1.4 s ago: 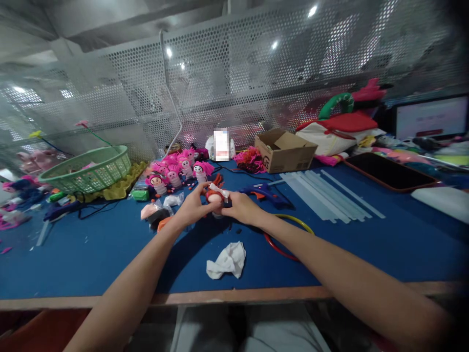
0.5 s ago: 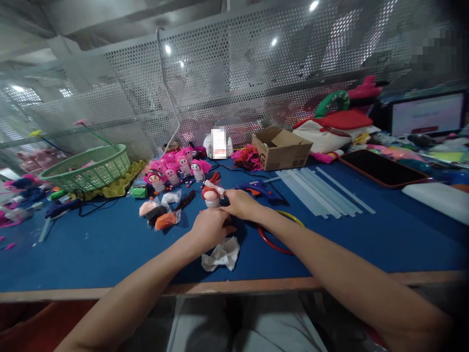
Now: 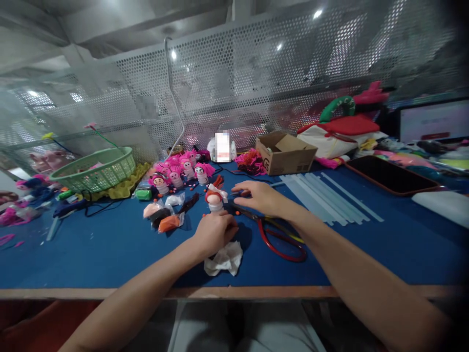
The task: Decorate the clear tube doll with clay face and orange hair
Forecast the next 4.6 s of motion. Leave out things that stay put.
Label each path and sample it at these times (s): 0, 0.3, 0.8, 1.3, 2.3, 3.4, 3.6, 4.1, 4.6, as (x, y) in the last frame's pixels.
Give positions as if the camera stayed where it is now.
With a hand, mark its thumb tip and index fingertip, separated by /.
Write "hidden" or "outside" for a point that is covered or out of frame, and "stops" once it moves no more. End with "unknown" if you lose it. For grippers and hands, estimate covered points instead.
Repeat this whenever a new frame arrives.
left hand: (233, 227)/(235, 229) (221, 211)/(222, 212) (217, 216)/(216, 214) (219, 216)/(218, 215) (216, 218)/(218, 220) (217, 215)/(221, 213) (216, 215)/(220, 214) (219, 215)/(216, 218) (214, 218)/(214, 221)
right hand: (236, 200)/(230, 192) (227, 200)/(225, 209) (218, 215)/(217, 215) (219, 214)/(219, 216) (218, 213)/(224, 220) (218, 212)/(222, 218) (218, 211)/(223, 217) (218, 209)/(223, 217) (221, 206)/(224, 215)

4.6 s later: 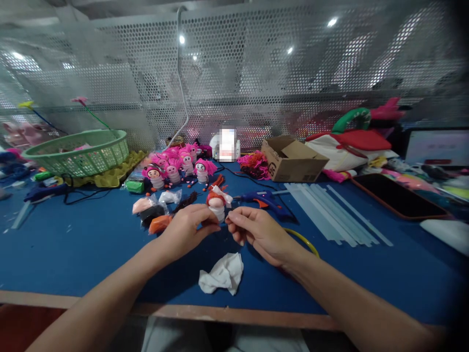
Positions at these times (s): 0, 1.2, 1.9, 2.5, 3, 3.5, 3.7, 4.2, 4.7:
left hand: (215, 225)/(215, 228) (204, 236)/(207, 239) (219, 222)/(223, 223) (219, 225)/(222, 226) (220, 225)/(222, 223) (219, 223)/(222, 223) (219, 223)/(221, 224) (220, 226)/(217, 226) (219, 220)/(214, 223)
right hand: (228, 214)/(229, 223) (223, 220)/(225, 226) (225, 214)/(223, 227) (222, 221)/(226, 227) (223, 219)/(225, 228) (220, 223)/(224, 228) (221, 221)/(224, 227) (228, 221)/(230, 225) (227, 216)/(232, 224)

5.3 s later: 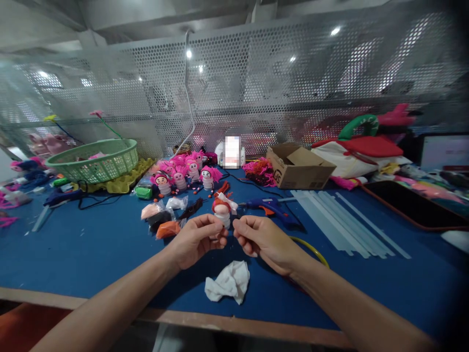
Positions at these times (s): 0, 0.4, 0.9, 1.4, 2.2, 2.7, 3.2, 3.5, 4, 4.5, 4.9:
right hand: (232, 221)/(238, 235) (230, 230)/(229, 226) (230, 224)/(237, 232) (233, 216)/(237, 232) (234, 215)/(237, 233) (233, 219)/(235, 233) (231, 221)/(236, 233) (231, 221)/(233, 232) (232, 221)/(230, 229) (233, 223)/(230, 233) (232, 224)/(235, 235)

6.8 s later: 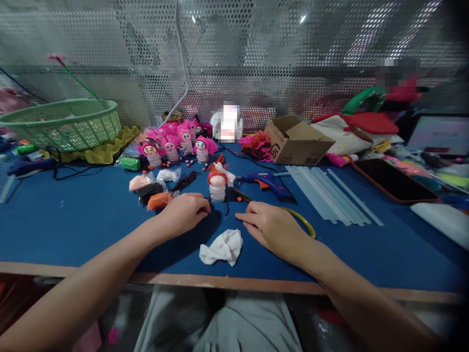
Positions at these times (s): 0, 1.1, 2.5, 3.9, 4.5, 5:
tube doll with clay face, orange hair and white bow: (218, 186) (218, 186) (221, 184) (219, 183) (226, 187) (230, 193)
tiny black clay eye: (237, 217) (240, 197) (235, 170) hidden (232, 177) (235, 180)
left hand: (204, 212)/(209, 216) (207, 215)/(210, 216) (229, 192)/(218, 172) (228, 192)/(215, 167) (235, 199)/(222, 174) (238, 206)/(227, 174)
right hand: (245, 222)/(234, 219) (251, 201)/(241, 200) (246, 177)/(236, 171) (235, 191)/(224, 170) (248, 180)/(247, 160) (238, 181)/(240, 163)

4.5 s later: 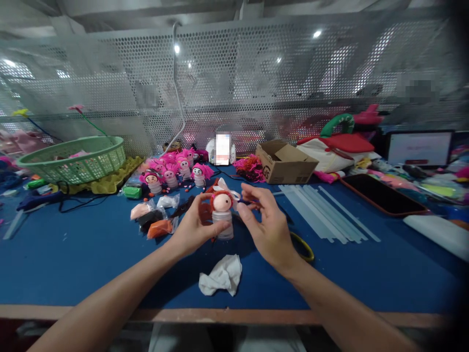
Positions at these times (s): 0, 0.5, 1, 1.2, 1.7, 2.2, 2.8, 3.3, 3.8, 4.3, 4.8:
tube doll with clay face, orange hair and white bow: (222, 212) (226, 218) (226, 217) (227, 217) (224, 208) (240, 195) (247, 196) (245, 197) (234, 203) (230, 207) (228, 209)
tiny black clay eye: (226, 202) (229, 205) (232, 208) (231, 205) (228, 199) (245, 182) (251, 184) (248, 186) (237, 191) (231, 195) (228, 199)
left hand: (230, 224)/(218, 199) (234, 231)/(223, 200) (233, 231)/(222, 199) (234, 232)/(222, 200) (227, 219)/(214, 189) (196, 233)/(201, 236) (219, 247)/(223, 248) (222, 246)/(225, 250) (224, 201)/(222, 200) stops
right hand: (239, 206)/(237, 187) (231, 207)/(233, 189) (233, 205)/(232, 190) (233, 205)/(233, 191) (221, 214)/(215, 203) (240, 199)/(235, 194) (245, 199)/(241, 194) (244, 200)/(240, 195) (233, 206)/(226, 197) (226, 211)/(222, 199) (226, 213)/(220, 202)

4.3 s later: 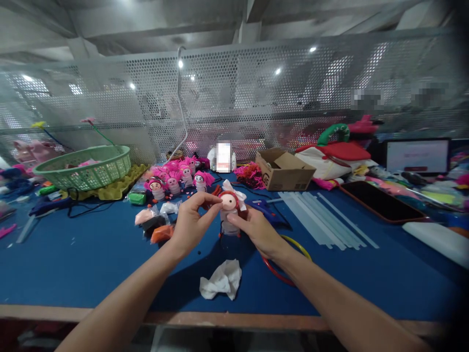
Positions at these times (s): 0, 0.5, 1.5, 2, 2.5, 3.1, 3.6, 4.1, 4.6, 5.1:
left hand: (222, 205)/(222, 204) (224, 206)/(224, 206) (225, 207)/(215, 196) (223, 206)/(216, 195) (224, 207)/(217, 195) (225, 208)/(217, 195) (224, 204)/(218, 195) (223, 203)/(217, 195) (235, 223)/(223, 199) (231, 222)/(220, 196)
right hand: (226, 216)/(222, 204) (225, 218)/(221, 208) (224, 220)/(220, 208) (224, 220)/(220, 209) (224, 221)/(220, 208) (224, 221)/(220, 208) (224, 220)/(219, 206) (224, 221)/(219, 206) (227, 214)/(223, 206) (229, 202)/(230, 188)

